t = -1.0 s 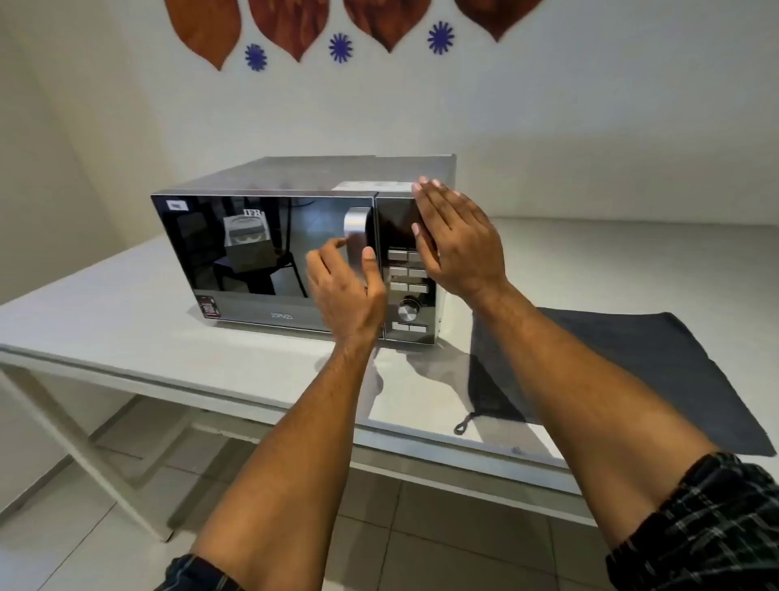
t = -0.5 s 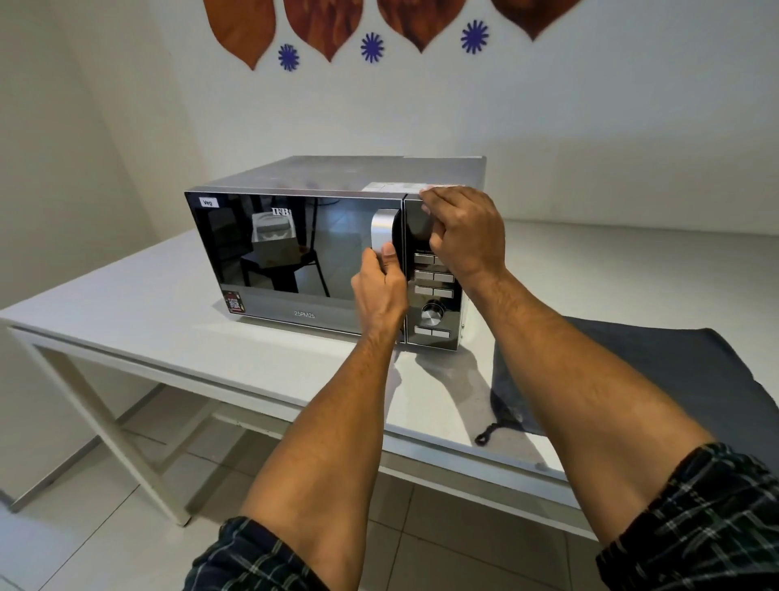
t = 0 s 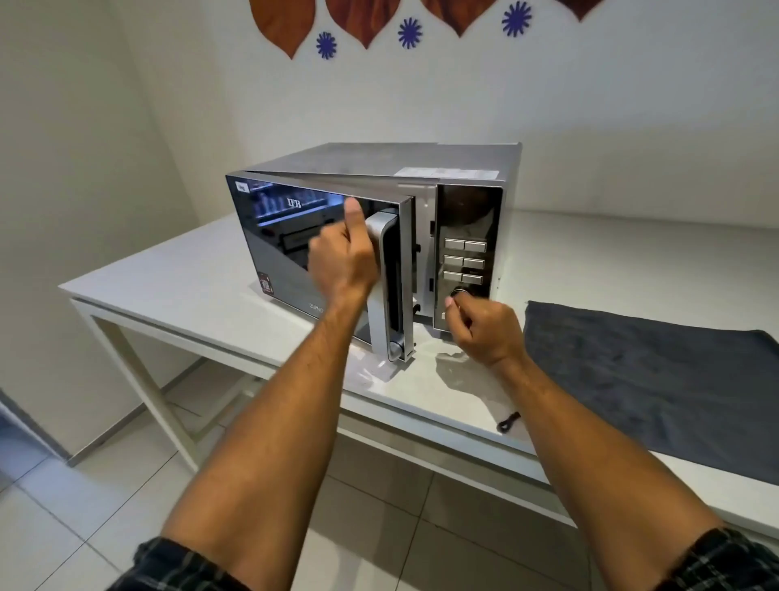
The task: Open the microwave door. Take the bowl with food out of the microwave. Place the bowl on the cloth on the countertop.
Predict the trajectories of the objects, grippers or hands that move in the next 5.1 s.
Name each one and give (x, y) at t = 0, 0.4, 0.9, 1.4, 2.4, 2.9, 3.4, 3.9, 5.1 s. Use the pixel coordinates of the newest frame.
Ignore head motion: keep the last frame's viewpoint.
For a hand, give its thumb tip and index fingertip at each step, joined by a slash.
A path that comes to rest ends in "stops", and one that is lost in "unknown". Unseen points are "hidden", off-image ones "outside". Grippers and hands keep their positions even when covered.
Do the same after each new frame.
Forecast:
microwave door: (319, 268) (307, 282) (253, 306) (197, 295) (168, 296) stops
glass bowl with food: hidden hidden (368, 244) (368, 244) (368, 244) (368, 244) (366, 243) (337, 262) (628, 354)
left hand: (349, 200)/(368, 252) (346, 178)/(318, 190) (257, 220)/(247, 226) (212, 214)/(203, 215) (264, 226)/(264, 233) (330, 219)/(344, 229) (339, 218)/(356, 229) (298, 232)/(321, 247) (605, 320)/(612, 339)
right hand: (452, 300)/(453, 313) (393, 332)/(384, 346) (302, 360)/(300, 370) (213, 375)/(200, 376) (292, 272)/(291, 272) (391, 217)/(406, 222) (383, 222)/(389, 230) (351, 238)/(360, 247) (675, 328)/(649, 338)

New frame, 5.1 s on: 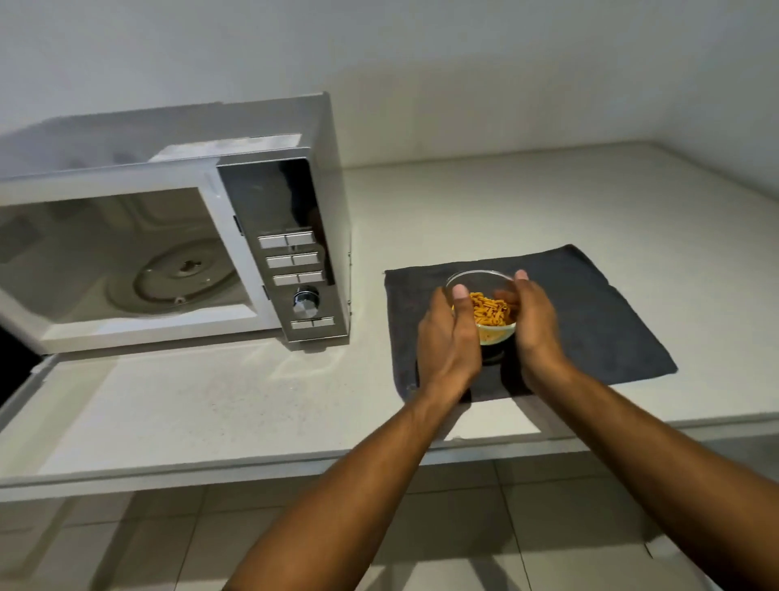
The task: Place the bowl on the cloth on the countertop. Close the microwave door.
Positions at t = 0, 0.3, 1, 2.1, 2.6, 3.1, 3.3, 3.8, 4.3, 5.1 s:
microwave door: (15, 359) (15, 359) (15, 359) (15, 359) outside outside outside outside (22, 303) (42, 285)
glass bowl with food: (484, 310) (518, 289) stops
left hand: (458, 284)/(467, 298) (490, 263)/(493, 282) (388, 282)/(403, 289) outside outside outside outside (17, 193)/outside (128, 193)/(185, 258) (155, 191)/(228, 233)
right hand: (516, 272)/(497, 287) (547, 253)/(524, 268) (443, 278)/(433, 298) outside outside (59, 465)/(45, 476) (135, 380)/(115, 384) (108, 220)/(98, 194) (167, 183)/(184, 147) (192, 166)/(249, 168)

